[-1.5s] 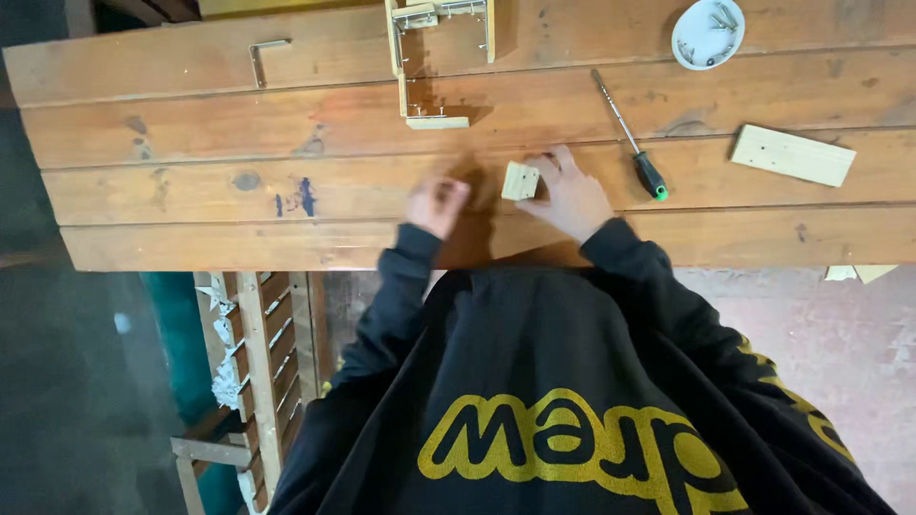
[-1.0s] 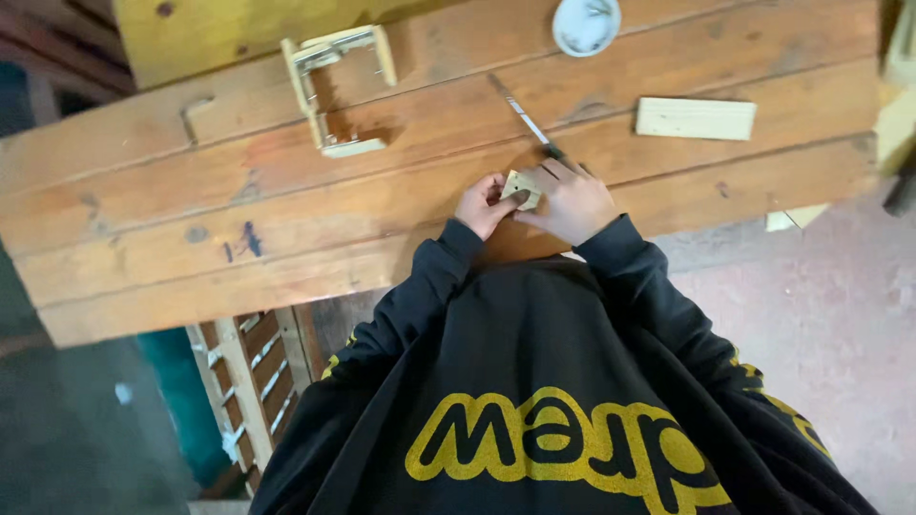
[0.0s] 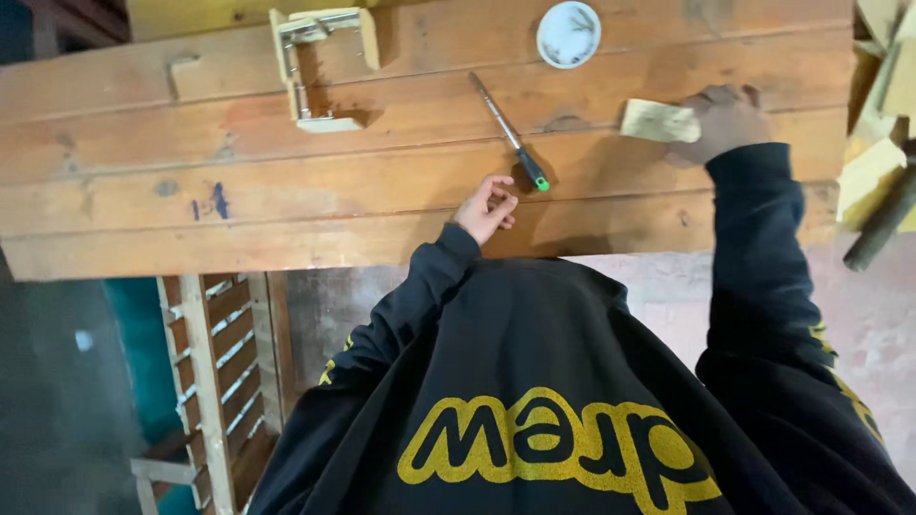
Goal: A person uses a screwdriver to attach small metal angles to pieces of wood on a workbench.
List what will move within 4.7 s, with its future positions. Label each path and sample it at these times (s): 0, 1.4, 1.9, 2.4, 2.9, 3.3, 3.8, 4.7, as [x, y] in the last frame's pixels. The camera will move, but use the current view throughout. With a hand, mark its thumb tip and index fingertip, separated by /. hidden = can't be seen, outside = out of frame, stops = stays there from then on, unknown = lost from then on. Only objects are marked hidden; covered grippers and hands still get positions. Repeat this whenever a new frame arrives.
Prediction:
screwdriver with black and green handle: [517, 145] [548, 123] [509, 148] [481, 146] [471, 152] [465, 154] [438, 133] [410, 131]
small square wooden block: [681, 124] [704, 92] stops
long rectangular wooden piece: [369, 39] [454, 115] [453, 143] [451, 144] [453, 146] [455, 146] [443, 137] [441, 139]
small square wooden block: [339, 14] [339, 14] [339, 14] [415, 145] [420, 152] [423, 153] [414, 137] [413, 136]
small metal angle bracket: [348, 21] [443, 129] [436, 160] [430, 161] [434, 163] [437, 163] [428, 150] [424, 151]
left hand: [513, 196]/[512, 180] [431, 135]/[429, 141] [443, 194]/[442, 191] [474, 191]/[455, 150] [478, 195]/[456, 154] [478, 194]/[458, 155] [466, 182]/[445, 145] [460, 183]/[445, 150]
right hand: [673, 152]/[684, 107] [562, 152]/[575, 137] [527, 155]/[539, 140] [501, 153]/[502, 139] [494, 157]/[499, 142] [483, 160]/[491, 140] [414, 117]/[474, 118] [439, 139]/[421, 127]

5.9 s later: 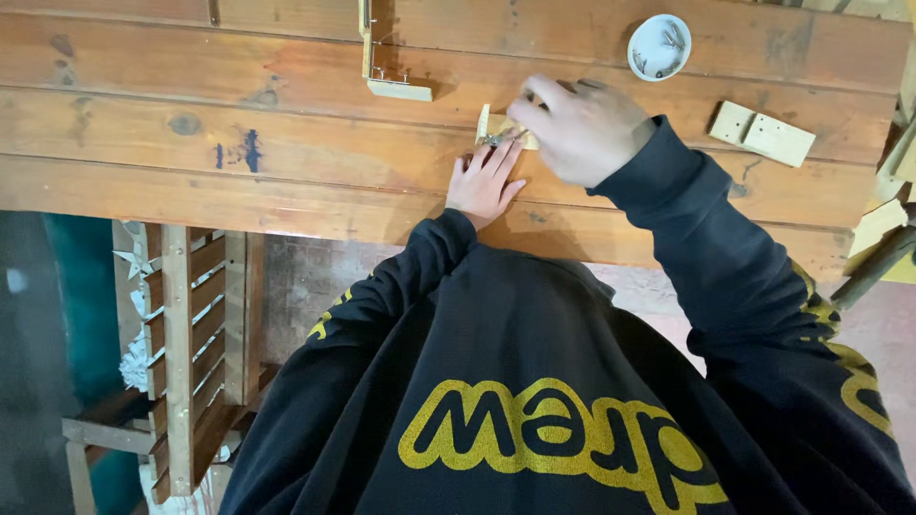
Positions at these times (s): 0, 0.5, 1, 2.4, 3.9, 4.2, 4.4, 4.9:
screwdriver with black and green handle: [527, 124] [536, 127] [533, 133] [606, 151] [640, 127] [564, 133] [552, 132] [551, 131]
left hand: [525, 180]/[516, 145] [524, 180]/[519, 139] [524, 180]/[517, 141] [552, 209]/[568, 193] [516, 174]/[501, 131] stops
right hand: [535, 134]/[522, 108] [538, 119]/[540, 92] [526, 124]/[525, 93] [576, 158]/[563, 170] [641, 119]/[659, 126] [567, 122]/[595, 136] [554, 118]/[584, 139] [555, 119]/[584, 138]

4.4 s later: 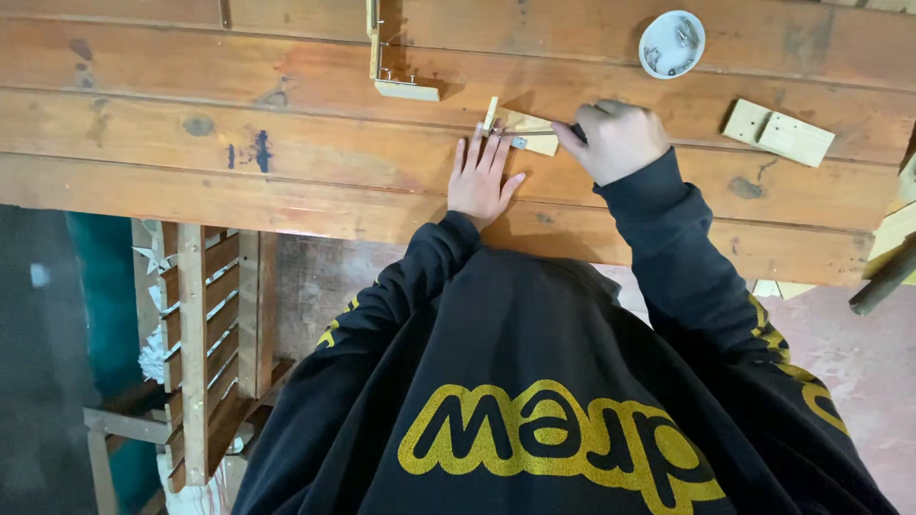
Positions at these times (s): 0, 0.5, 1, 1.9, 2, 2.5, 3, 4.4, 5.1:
screwdriver with black and green handle: [558, 132] [557, 131] [535, 125] [519, 122] [516, 121] [515, 120] [509, 127] [611, 148] [614, 145]
small metal angle bracket: [512, 140] [513, 141] [511, 140] [501, 134] [500, 133] [506, 138] hidden [511, 140] [496, 132]
right hand: [561, 118]/[592, 139] [562, 119]/[591, 138] [533, 126]/[546, 107] [525, 133]/[525, 116] [548, 128]/[519, 119] [532, 126]/[511, 101] [502, 145]/[497, 114] [597, 174]/[626, 159] [497, 138]/[506, 138]

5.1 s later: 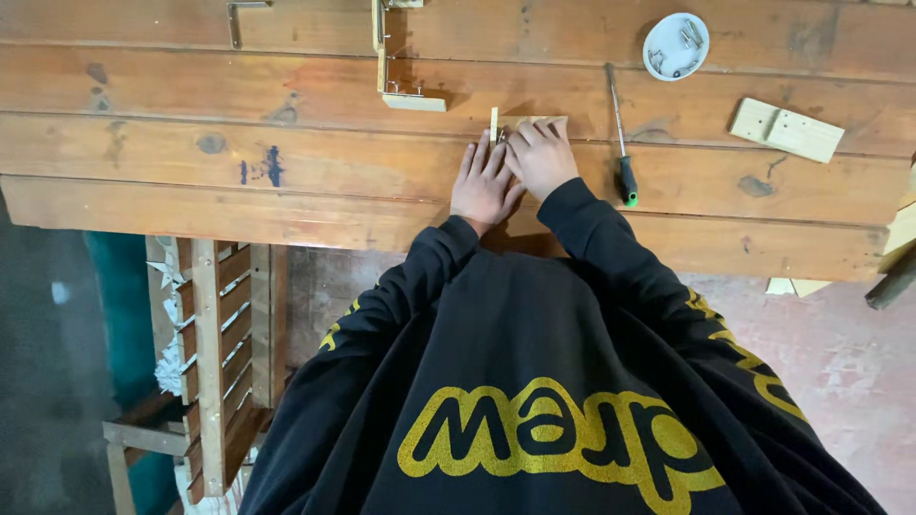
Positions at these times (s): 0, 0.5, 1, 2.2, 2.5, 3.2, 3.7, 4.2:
screwdriver with black and green handle: [623, 150] [623, 150] [623, 150] [623, 150] [623, 150] [623, 157] [616, 181] [587, 174]
long rectangular wooden piece: [540, 123] [534, 131] [537, 127] [786, 129] [783, 128] [806, 132] stops
small square wooden block: [494, 123] [492, 121] [493, 119] [521, 165] [518, 165] [521, 163] [527, 159] [529, 156]
small metal angle bracket: [504, 139] [518, 145] [517, 141] [532, 179] [527, 178] [533, 172] [535, 170] [539, 164]
left hand: [529, 185]/[515, 151] [527, 183]/[525, 145] [511, 145]/[474, 115] [523, 170]/[514, 159] [520, 171]/[505, 156] [533, 176]/[501, 143] [530, 174]/[526, 166] [533, 172]/[534, 163]
right hand: [506, 145]/[514, 145] [641, 79]/[636, 81] [548, 155]/[546, 94] [774, 148]/[798, 95] [779, 148]/[787, 96] [617, 182]/[639, 171] [618, 182]/[633, 177] [594, 176]/[605, 172]

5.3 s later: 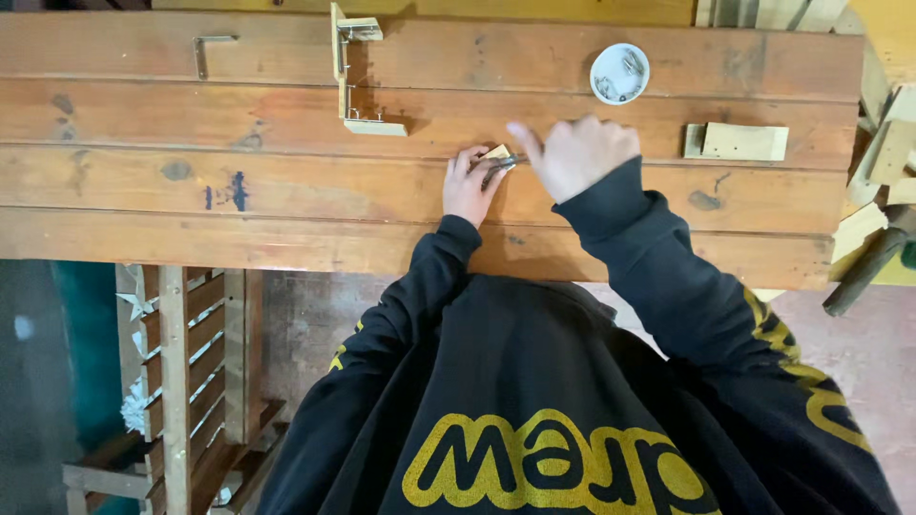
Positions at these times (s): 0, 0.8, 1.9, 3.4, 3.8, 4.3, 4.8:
screwdriver with black and green handle: [535, 154] [525, 162] [512, 170] [578, 183] [578, 183] [578, 183] [574, 190]
left hand: [505, 169]/[497, 162] [505, 168]/[500, 165] [501, 170]/[500, 167] [497, 173]/[493, 167] [493, 185]/[493, 170] [490, 193]/[484, 169] [503, 197]/[505, 175]
right hand: [521, 132]/[566, 154] [520, 154]/[520, 140] [516, 175]/[506, 147] [500, 172]/[503, 177] [507, 180]/[505, 185] [613, 92]/[626, 99] [561, 206]/[594, 195]

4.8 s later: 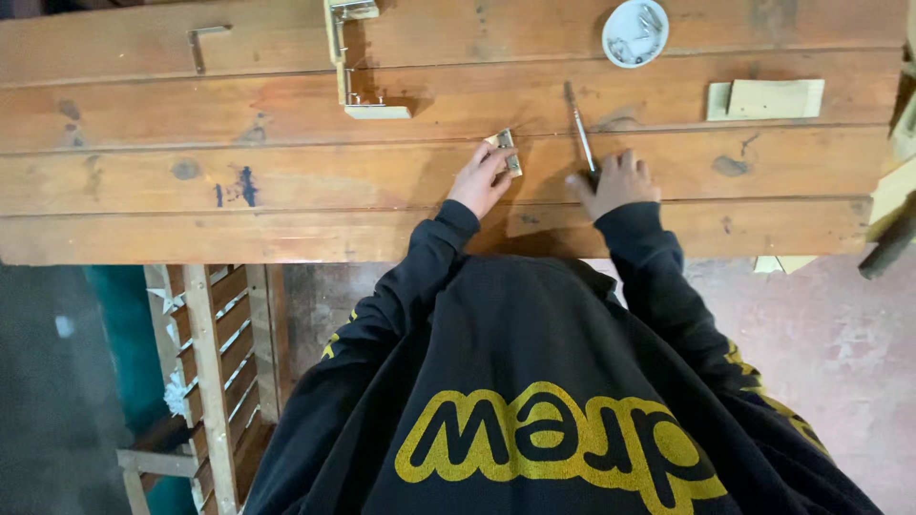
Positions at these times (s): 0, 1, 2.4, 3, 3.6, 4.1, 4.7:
screwdriver with black and green handle: [590, 163] [571, 182] [535, 168] [526, 167] stops
left hand: [515, 175]/[516, 152] [507, 164]/[513, 158] [506, 168]/[512, 159] [503, 167]/[512, 158] [503, 166]/[501, 166] [502, 166]/[513, 161] [502, 168]/[513, 160]
right hand: [576, 181]/[611, 167] [588, 176]/[598, 191] [534, 172]/[547, 144] [539, 183]/[525, 150] [538, 179]/[524, 150] [507, 144]/[521, 120] [526, 171]/[525, 147]

